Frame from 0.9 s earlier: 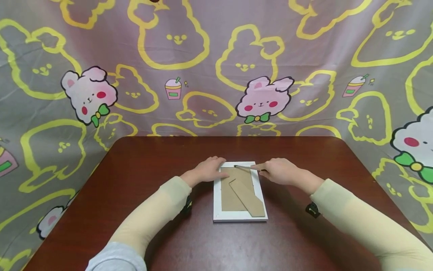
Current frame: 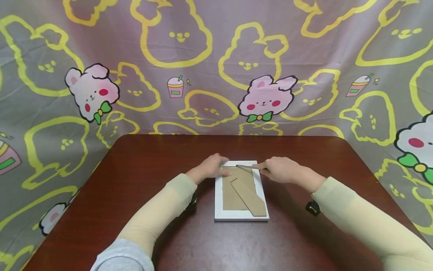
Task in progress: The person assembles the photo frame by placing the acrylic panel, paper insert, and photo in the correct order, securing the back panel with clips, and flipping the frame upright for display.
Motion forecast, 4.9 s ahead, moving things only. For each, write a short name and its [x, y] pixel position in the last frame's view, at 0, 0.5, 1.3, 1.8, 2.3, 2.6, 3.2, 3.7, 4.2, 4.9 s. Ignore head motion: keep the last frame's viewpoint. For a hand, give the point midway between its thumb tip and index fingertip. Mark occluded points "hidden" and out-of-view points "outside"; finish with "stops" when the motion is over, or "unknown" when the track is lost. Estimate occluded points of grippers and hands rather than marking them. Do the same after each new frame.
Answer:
screwdriver with black and yellow handle: [260, 169] [260, 170] [259, 176] [264, 168] [265, 166] [270, 166] [282, 173] [285, 182] [287, 186] [279, 188]
right hand: [257, 171] [256, 171] [257, 175] [260, 171] [262, 168] [266, 168] [279, 172] [282, 184] [283, 188] [278, 188]

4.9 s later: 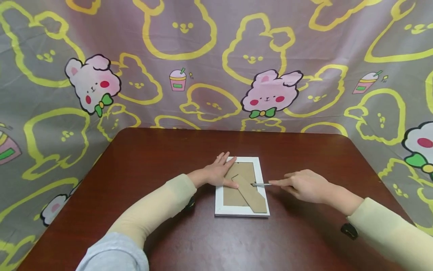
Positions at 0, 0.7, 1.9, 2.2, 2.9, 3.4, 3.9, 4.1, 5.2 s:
screwdriver with black and yellow handle: [281, 185] [285, 178] [281, 176] [281, 171] [279, 197] [275, 211] [273, 207] [266, 198] [250, 183]
left hand: [237, 171] [238, 171] [237, 171] [237, 171] [237, 171] [237, 171] [235, 172] [225, 176] unknown
right hand: [279, 185] [283, 180] [278, 178] [279, 174] [276, 197] [273, 212] [267, 208] [261, 199] [247, 184]

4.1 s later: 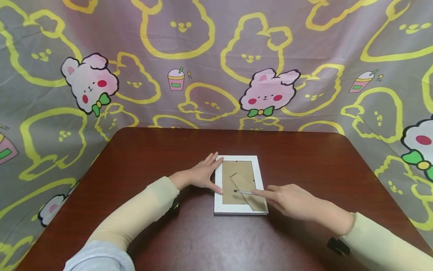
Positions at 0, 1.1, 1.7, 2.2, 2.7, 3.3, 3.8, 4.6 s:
screwdriver with black and yellow handle: [265, 196] [248, 182] [247, 179] [246, 173] [244, 172] [244, 173] [245, 174] [247, 178]
right hand: [260, 197] [246, 182] [246, 181] [244, 177] [241, 178] [242, 179] [243, 180] [247, 182]

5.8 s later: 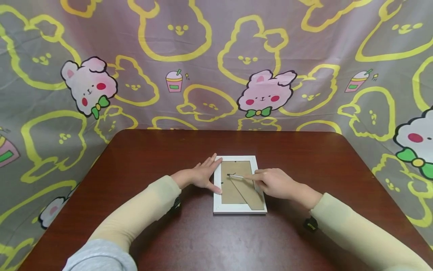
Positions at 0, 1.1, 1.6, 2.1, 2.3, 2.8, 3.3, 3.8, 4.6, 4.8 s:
screwdriver with black and yellow handle: [254, 179] [264, 173] [264, 173] [267, 182] [271, 191] [274, 208] [272, 207] [271, 207] [268, 210] [269, 210]
right hand: [250, 180] [260, 174] [259, 175] [262, 183] [264, 192] [269, 207] [263, 208] stops

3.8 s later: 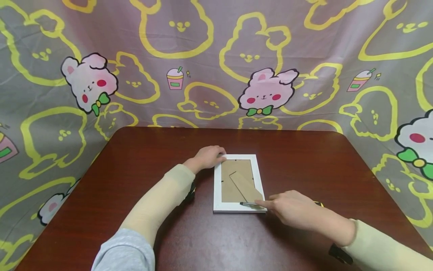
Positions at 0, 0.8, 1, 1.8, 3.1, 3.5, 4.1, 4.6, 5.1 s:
screwdriver with black and yellow handle: [271, 205] [268, 209] [269, 209] [266, 216] [262, 217] [262, 217] [262, 214] [265, 215] [265, 212]
right hand: [263, 207] [265, 207] [265, 208] [261, 214] [259, 215] [262, 217] [255, 212] [258, 212] [257, 208]

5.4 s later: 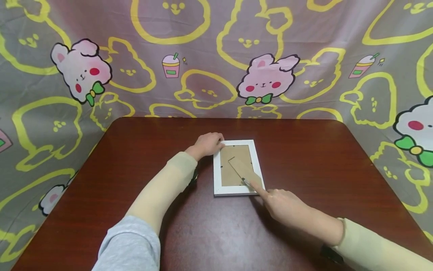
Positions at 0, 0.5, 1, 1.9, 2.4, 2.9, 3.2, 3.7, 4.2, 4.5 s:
left hand: [224, 144] [234, 169] [232, 173] [232, 173] unknown

